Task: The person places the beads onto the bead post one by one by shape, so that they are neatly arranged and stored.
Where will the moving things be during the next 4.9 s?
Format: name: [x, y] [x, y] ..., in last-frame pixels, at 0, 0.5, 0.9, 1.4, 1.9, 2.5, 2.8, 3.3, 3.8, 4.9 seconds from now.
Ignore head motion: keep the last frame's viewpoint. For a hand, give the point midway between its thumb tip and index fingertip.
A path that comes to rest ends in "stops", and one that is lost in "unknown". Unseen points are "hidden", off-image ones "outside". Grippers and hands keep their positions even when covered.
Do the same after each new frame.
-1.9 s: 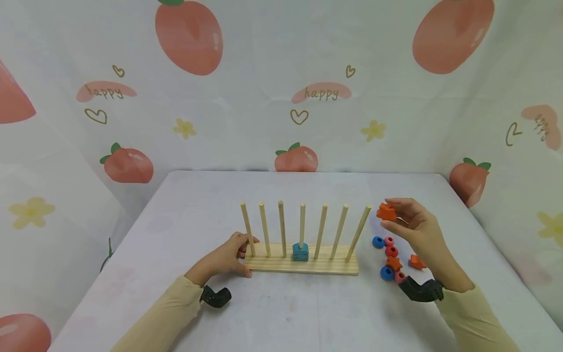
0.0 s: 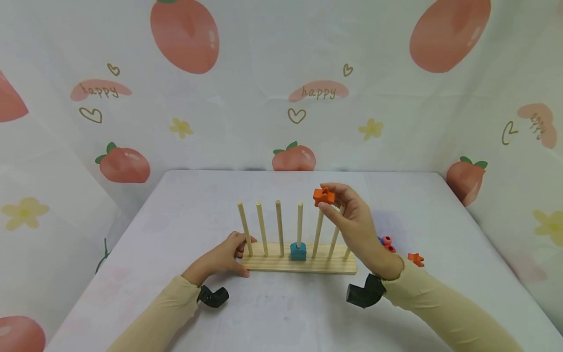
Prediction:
orange star bead: [324, 197] [323, 203] [322, 210] [318, 228] [316, 242] [315, 251] stops
right hand: [319, 197] [319, 204] [318, 213] [315, 230] [313, 245] [313, 254] [314, 254] [315, 257] [314, 257] [331, 258]

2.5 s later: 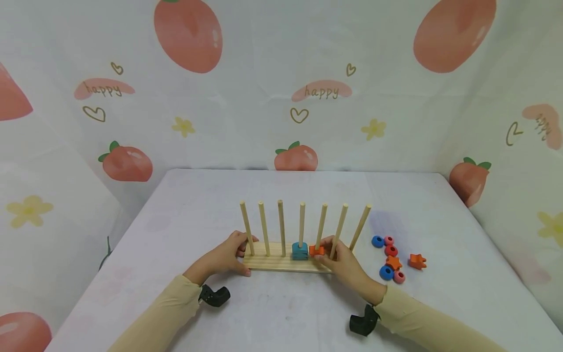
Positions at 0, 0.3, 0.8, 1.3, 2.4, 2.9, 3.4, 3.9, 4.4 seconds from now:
right hand: [315, 254] [315, 254] [316, 257] [316, 257] [333, 258] [364, 250] [394, 238] [409, 256] [413, 265]

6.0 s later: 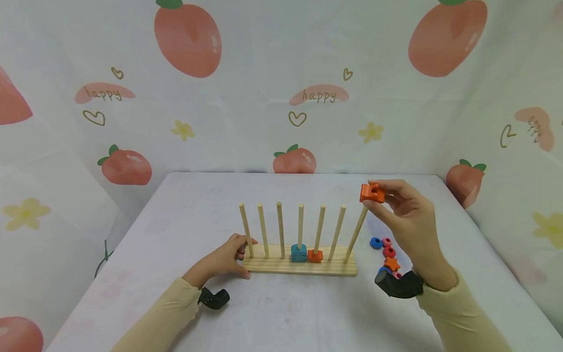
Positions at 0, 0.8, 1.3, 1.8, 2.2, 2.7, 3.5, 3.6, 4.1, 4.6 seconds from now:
orange star bead: [372, 193] [334, 202] [323, 204] [323, 205] [322, 214] [319, 237] [315, 250] stops
right hand: [367, 196] [332, 203] [320, 205] [319, 207] [317, 217] [314, 240] [312, 253] [312, 253] [312, 253] [319, 256]

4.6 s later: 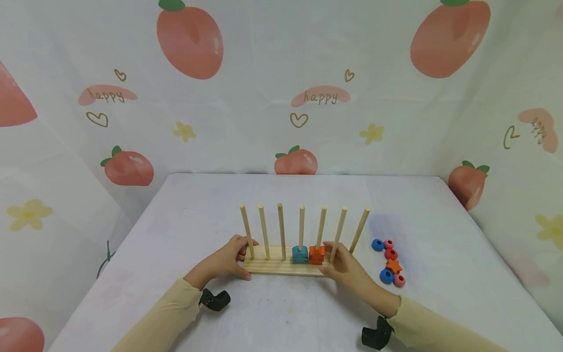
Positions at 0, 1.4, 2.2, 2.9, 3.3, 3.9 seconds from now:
orange star bead: [393, 267] [393, 267] [393, 265] [397, 257] [390, 245] [387, 218]
right hand: [320, 257] [391, 256] [388, 268] [394, 260] [388, 247] [391, 220]

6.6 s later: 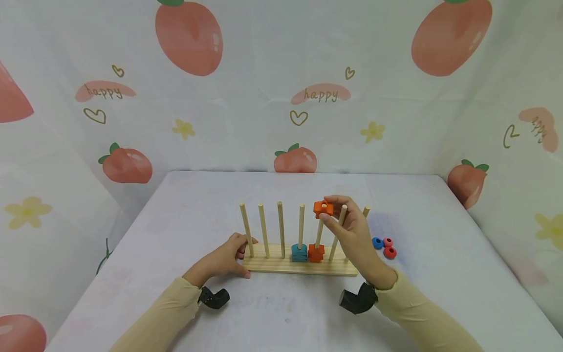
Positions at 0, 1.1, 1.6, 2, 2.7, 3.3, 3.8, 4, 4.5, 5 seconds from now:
orange star bead: [323, 208] [318, 241] stops
right hand: [321, 209] [315, 242] [315, 246] [314, 245] [321, 248] [344, 272] [374, 252] [385, 237] [376, 237] [373, 247]

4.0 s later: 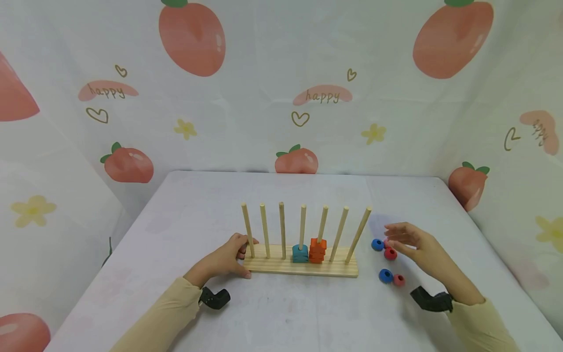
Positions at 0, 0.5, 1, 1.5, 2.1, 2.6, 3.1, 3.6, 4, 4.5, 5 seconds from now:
round blue bead: [377, 244] [377, 244] [377, 244] [377, 243] [377, 218] [382, 197] [360, 198] [347, 205] [346, 210] [341, 223] [337, 242]
right hand: [386, 238] [377, 238] [373, 248] [375, 246] [375, 220] [380, 197] [356, 200] [344, 206] [343, 212] [337, 227] [331, 245]

